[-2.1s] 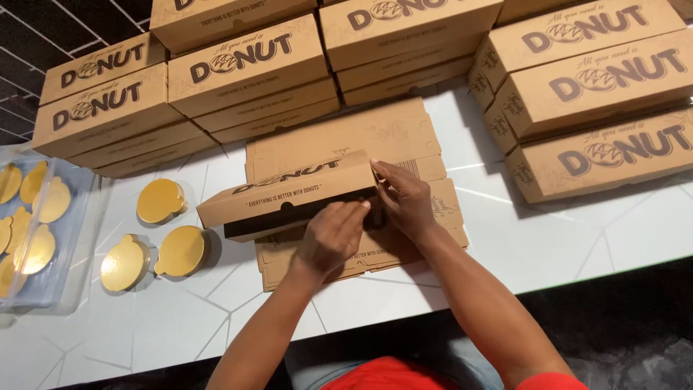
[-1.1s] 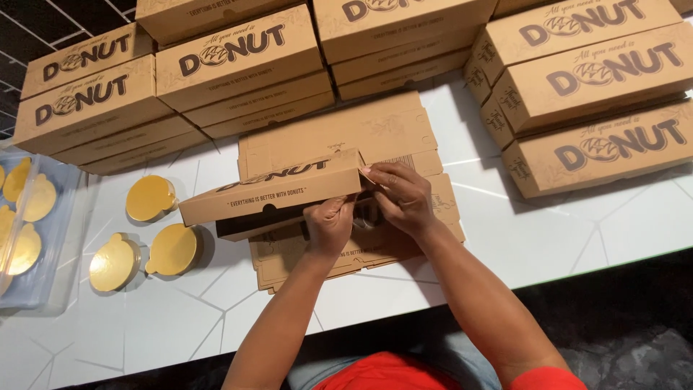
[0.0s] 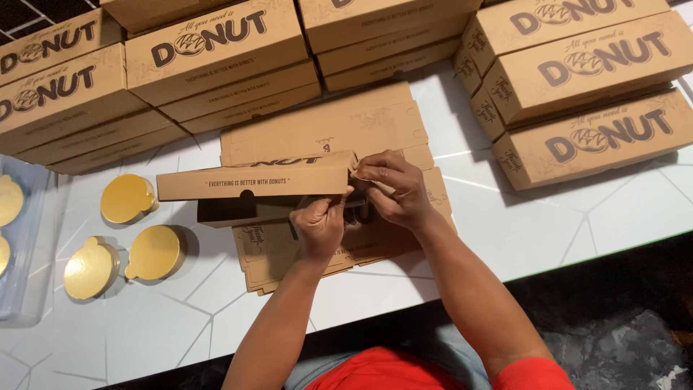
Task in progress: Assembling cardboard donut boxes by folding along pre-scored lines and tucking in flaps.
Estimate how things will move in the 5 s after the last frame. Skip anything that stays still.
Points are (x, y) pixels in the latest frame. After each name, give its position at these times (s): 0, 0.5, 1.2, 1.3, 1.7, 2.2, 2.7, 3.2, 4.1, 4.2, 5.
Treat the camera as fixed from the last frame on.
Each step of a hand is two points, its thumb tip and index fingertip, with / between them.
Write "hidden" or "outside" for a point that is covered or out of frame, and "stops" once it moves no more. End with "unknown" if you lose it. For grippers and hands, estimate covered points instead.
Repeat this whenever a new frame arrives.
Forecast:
brown cardboard donut box: (260, 186) (259, 184) (260, 186) (260, 188) (263, 186) (273, 190) (317, 184) (312, 182) (315, 187) stops
left hand: (346, 190)/(348, 198) (347, 198)/(346, 207) (345, 198)/(347, 204) (339, 197)/(345, 201) (341, 196)/(345, 194) (212, 220)/(138, 205) (227, 216)/(206, 169) (219, 215)/(198, 171) (223, 222)/(195, 177) (222, 222)/(198, 176) (223, 221)/(201, 172)
right hand: (362, 179)/(357, 179) (358, 185)/(355, 181) (360, 189)/(358, 185) (360, 190)/(358, 186) (354, 191)/(357, 187) (356, 189)/(367, 149) (414, 161)/(413, 120) (409, 165)/(403, 124) (410, 161)/(404, 125) (413, 162)/(405, 127) (414, 165)/(400, 131)

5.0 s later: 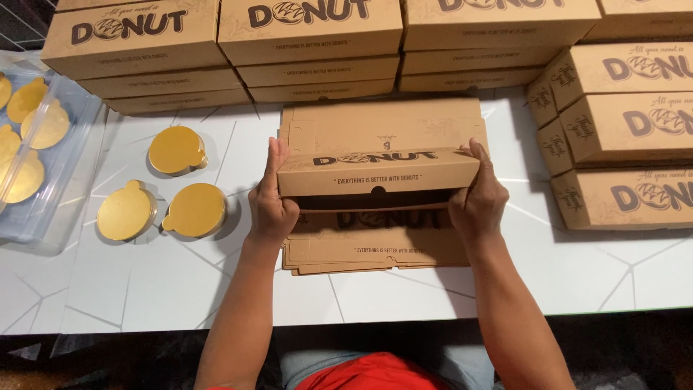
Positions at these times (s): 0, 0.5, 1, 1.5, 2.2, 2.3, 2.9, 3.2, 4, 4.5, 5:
left hand: (275, 192)/(272, 138) (276, 194)/(283, 142) (276, 196)/(278, 139) (314, 213)/(306, 166) (331, 206)/(320, 185) (332, 206)/(321, 185) (328, 203)/(310, 166) (318, 192)/(296, 150) (322, 210)/(308, 158) (292, 172)/(289, 145) (293, 169)/(296, 146)
right hand: (476, 179)/(473, 142) (473, 171)/(473, 137) (473, 174)/(475, 137) (453, 193)/(466, 139) (372, 195)/(375, 167) (342, 201)/(343, 175) (446, 195)/(457, 144) (459, 181)/(474, 143) (461, 193)/(487, 135) (474, 172)/(469, 178) (460, 187)/(461, 149)

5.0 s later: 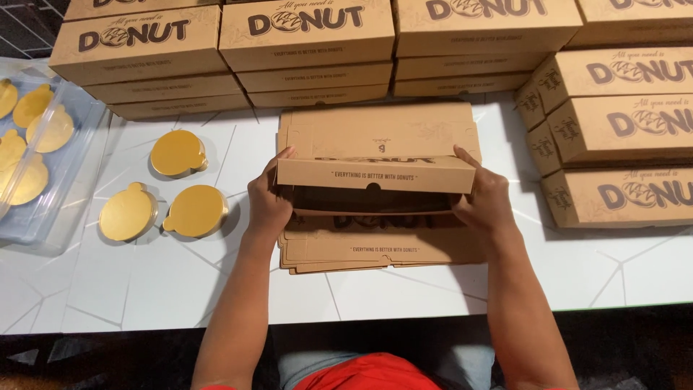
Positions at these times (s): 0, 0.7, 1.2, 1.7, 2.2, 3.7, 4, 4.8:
left hand: (292, 168)/(295, 146) (279, 171)/(285, 148) (299, 226)/(306, 172) (308, 206)/(313, 170) (328, 216)/(315, 174) (343, 211)/(343, 150) (343, 212)/(343, 150) (349, 211)/(348, 146)
right hand: (454, 185)/(454, 149) (466, 177)/(453, 163) (451, 218)/(452, 158) (455, 204)/(450, 166) (441, 205)/(445, 165) (390, 204)/(406, 149) (381, 207)/(384, 152) (402, 206)/(412, 138)

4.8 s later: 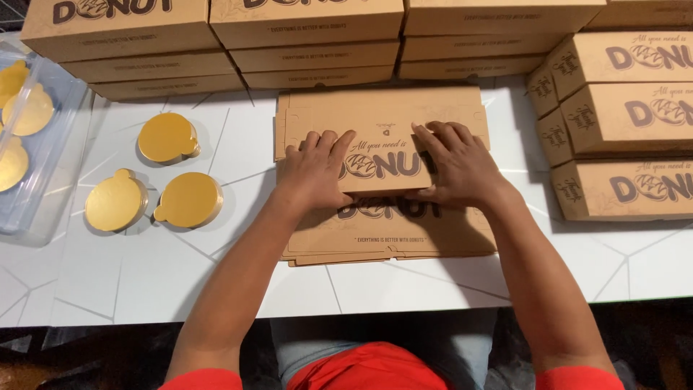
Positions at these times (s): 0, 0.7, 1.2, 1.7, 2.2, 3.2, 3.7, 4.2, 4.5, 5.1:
brown cardboard donut box: (386, 165) (378, 165) (379, 163) (388, 155) (388, 154) (619, 151) (638, 164) (658, 176) stops
flat cardboard donut box blank: (384, 208) (384, 208) (384, 208) (384, 208) (384, 208) (384, 208) (384, 208) (384, 208) (401, 197) (406, 222)
left hand: (351, 203)/(350, 135) (336, 202)/(335, 160) (329, 199)/(326, 161) (334, 195)/(326, 163) (325, 190)/(325, 166) (347, 231)/(348, 187) (357, 262)/(360, 208) (360, 262)/(359, 213) (355, 256)/(353, 218) (313, 247)/(333, 231)
right hand: (405, 198)/(417, 126) (449, 190)/(443, 158) (441, 188)/(456, 153) (458, 177)/(486, 148) (474, 169)/(482, 151) outside unknown

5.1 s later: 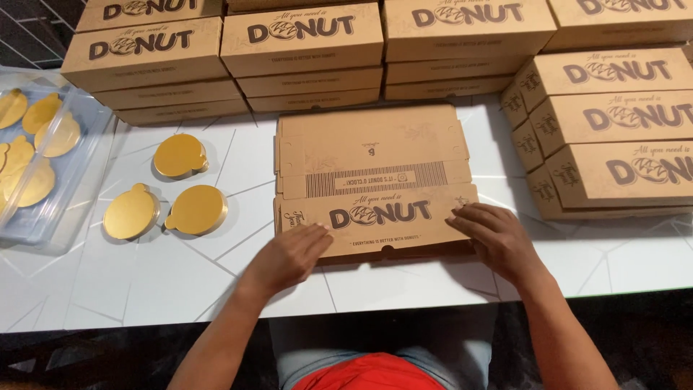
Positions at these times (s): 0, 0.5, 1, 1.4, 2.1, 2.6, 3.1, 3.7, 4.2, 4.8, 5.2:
flat cardboard donut box blank: (376, 184) (399, 182) (374, 163) (374, 176) (373, 165) (372, 165) (371, 165) (373, 165) (368, 180) stops
left hand: (313, 252)/(332, 236) (288, 203)/(286, 183) (305, 174)/(299, 175) (310, 199)/(293, 168) (338, 218)/(335, 231) (363, 217)/(356, 189) (345, 220)/(328, 186) (346, 230)/(349, 203) (338, 199)/(331, 195) (369, 205)/(361, 181) (354, 217)/(334, 179)
right hand: (460, 234)/(450, 222) (542, 155)/(559, 133) (455, 155)/(473, 122) (423, 204)/(422, 177) (420, 226)/(411, 207) (391, 227)/(387, 196) (424, 236)/(425, 195) (410, 229)/(407, 192) (438, 195)/(438, 190) (396, 207)/(394, 179) (416, 213)/(422, 181)

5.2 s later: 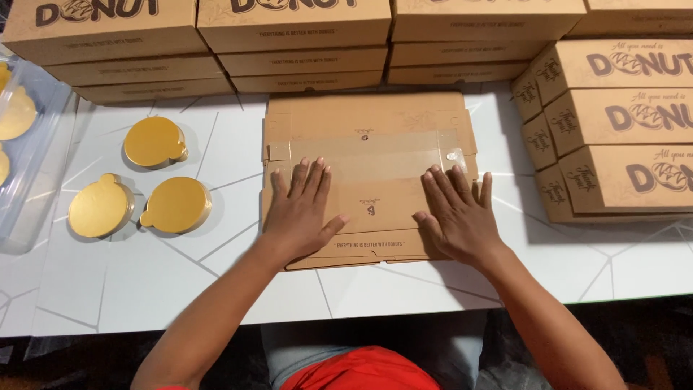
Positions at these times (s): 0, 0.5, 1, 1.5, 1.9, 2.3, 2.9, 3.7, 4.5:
flat cardboard donut box blank: (368, 182) (371, 181) (370, 180) (371, 187) (370, 189) (370, 187) (370, 186) (375, 185) (376, 195)
left hand: (350, 218)/(329, 174) (336, 185)/(329, 155) (339, 189)/(341, 126) (366, 182)/(362, 155) (327, 180)/(319, 151) (351, 185)/(340, 151) (332, 162)/(328, 148) (332, 133)/(333, 121) (331, 210)/(358, 186)
right hand: (416, 213)/(423, 177) (417, 201)/(416, 176) (416, 204)/(406, 125) (383, 189)/(381, 158) (412, 180)/(421, 149) (387, 187)/(394, 152) (379, 226)/(396, 165) (396, 236)/(390, 225) (432, 202)/(406, 182)

